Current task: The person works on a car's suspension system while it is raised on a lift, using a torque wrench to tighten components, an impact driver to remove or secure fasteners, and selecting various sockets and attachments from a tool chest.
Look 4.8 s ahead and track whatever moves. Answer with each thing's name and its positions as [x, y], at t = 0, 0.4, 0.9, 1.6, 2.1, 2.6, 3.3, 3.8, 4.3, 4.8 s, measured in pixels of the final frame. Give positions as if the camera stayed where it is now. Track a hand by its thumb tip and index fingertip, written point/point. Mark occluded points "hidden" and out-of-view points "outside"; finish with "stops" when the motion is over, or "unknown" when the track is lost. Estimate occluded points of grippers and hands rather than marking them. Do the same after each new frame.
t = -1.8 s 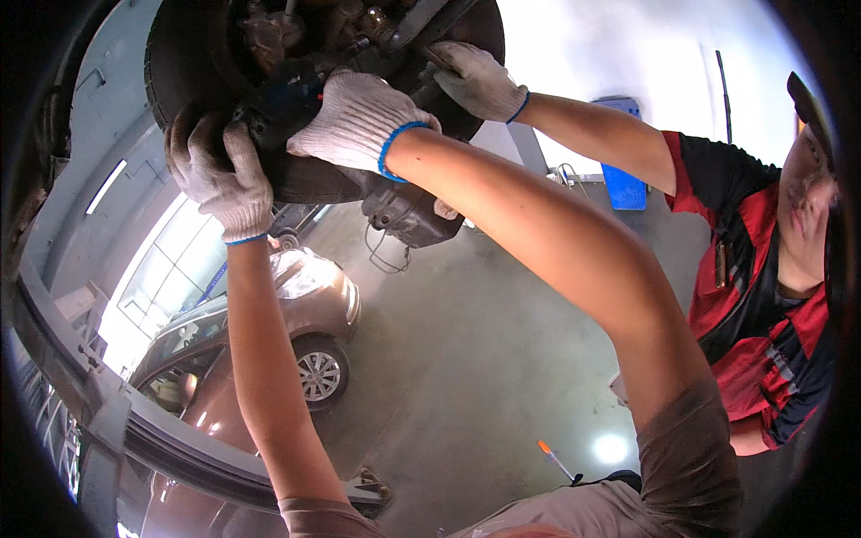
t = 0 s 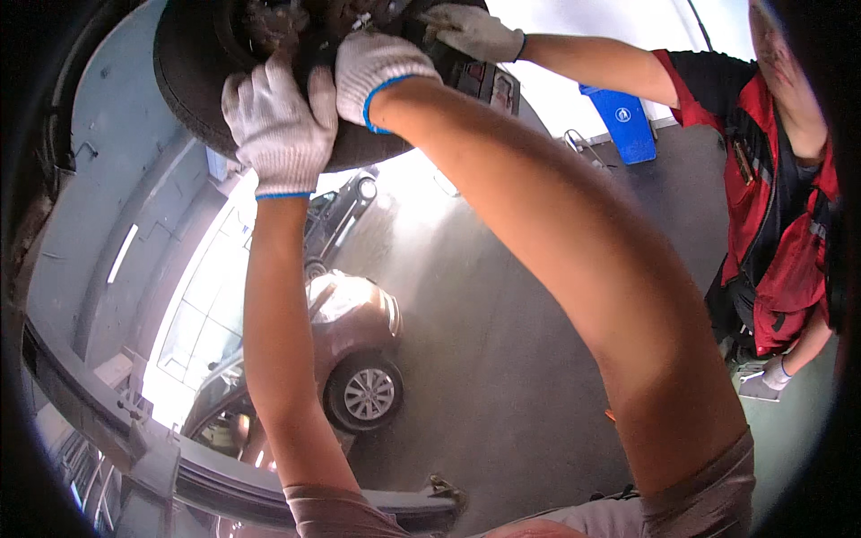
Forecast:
cordless impact driver: [404, 74] [458, 70] [328, 82] [331, 75] [327, 78] [339, 71] [256, 121] [578, 462] [627, 521] [623, 536]
left hand: [324, 64]/[293, 46] [331, 67]/[308, 48] [245, 143]/[278, 112] [245, 140]/[279, 114] [245, 139]/[276, 112] [250, 135]/[284, 110] [273, 167]/[226, 148] [540, 429]/[572, 426] [619, 490]/[625, 498] [646, 519]/[643, 523]
right hand: [353, 74]/[367, 67] [352, 65]/[369, 54] [365, 74]/[384, 59] [366, 72]/[377, 58] [366, 74]/[376, 64] [375, 70]/[385, 58] [315, 149]/[335, 127] [563, 479]/[562, 456] [633, 522]/[633, 510] [642, 508]/[647, 514]

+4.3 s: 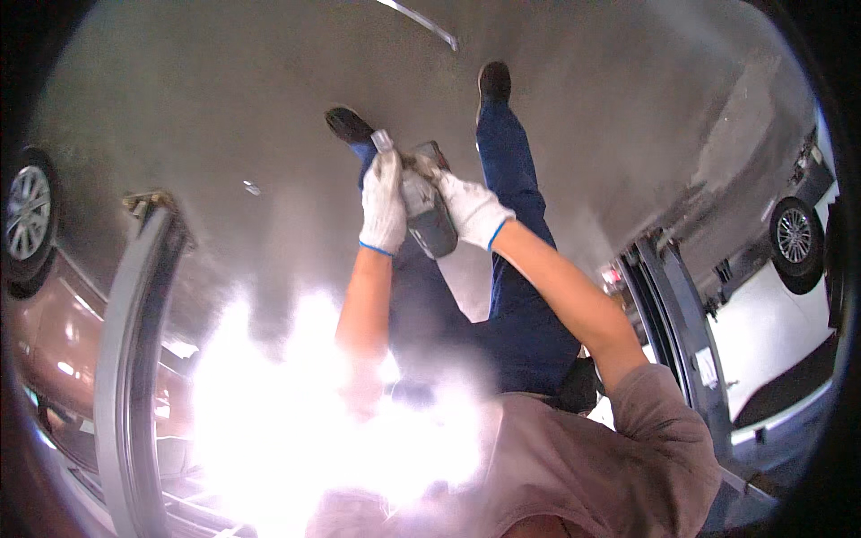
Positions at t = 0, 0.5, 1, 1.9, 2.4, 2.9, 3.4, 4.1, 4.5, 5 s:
cordless impact driver: [425, 204] [416, 200] [408, 216] [428, 163] [436, 191] [452, 214] [407, 248] [406, 255] stops
small metal socket: [252, 187] [252, 187] [252, 187] [252, 187] [252, 187] [252, 187] [252, 187] [252, 187] [252, 187] [392, 301]
left hand: [388, 162]/[410, 172] [457, 185]/[449, 185] [455, 212]/[446, 215] [457, 177]/[451, 171] [444, 155]/[444, 149] [479, 201]/[478, 188] [438, 244]/[424, 227] [420, 225]/[422, 213] [401, 252]/[403, 237] [388, 303]/[388, 306]
right hand: [442, 218]/[431, 185] [440, 159]/[454, 169] [465, 125]/[469, 137] [451, 175]/[458, 172] [434, 155]/[434, 155] [479, 171]/[481, 169] [418, 241]/[418, 236] [399, 180]/[406, 176] [382, 232]/[387, 225] [443, 304]/[440, 303]

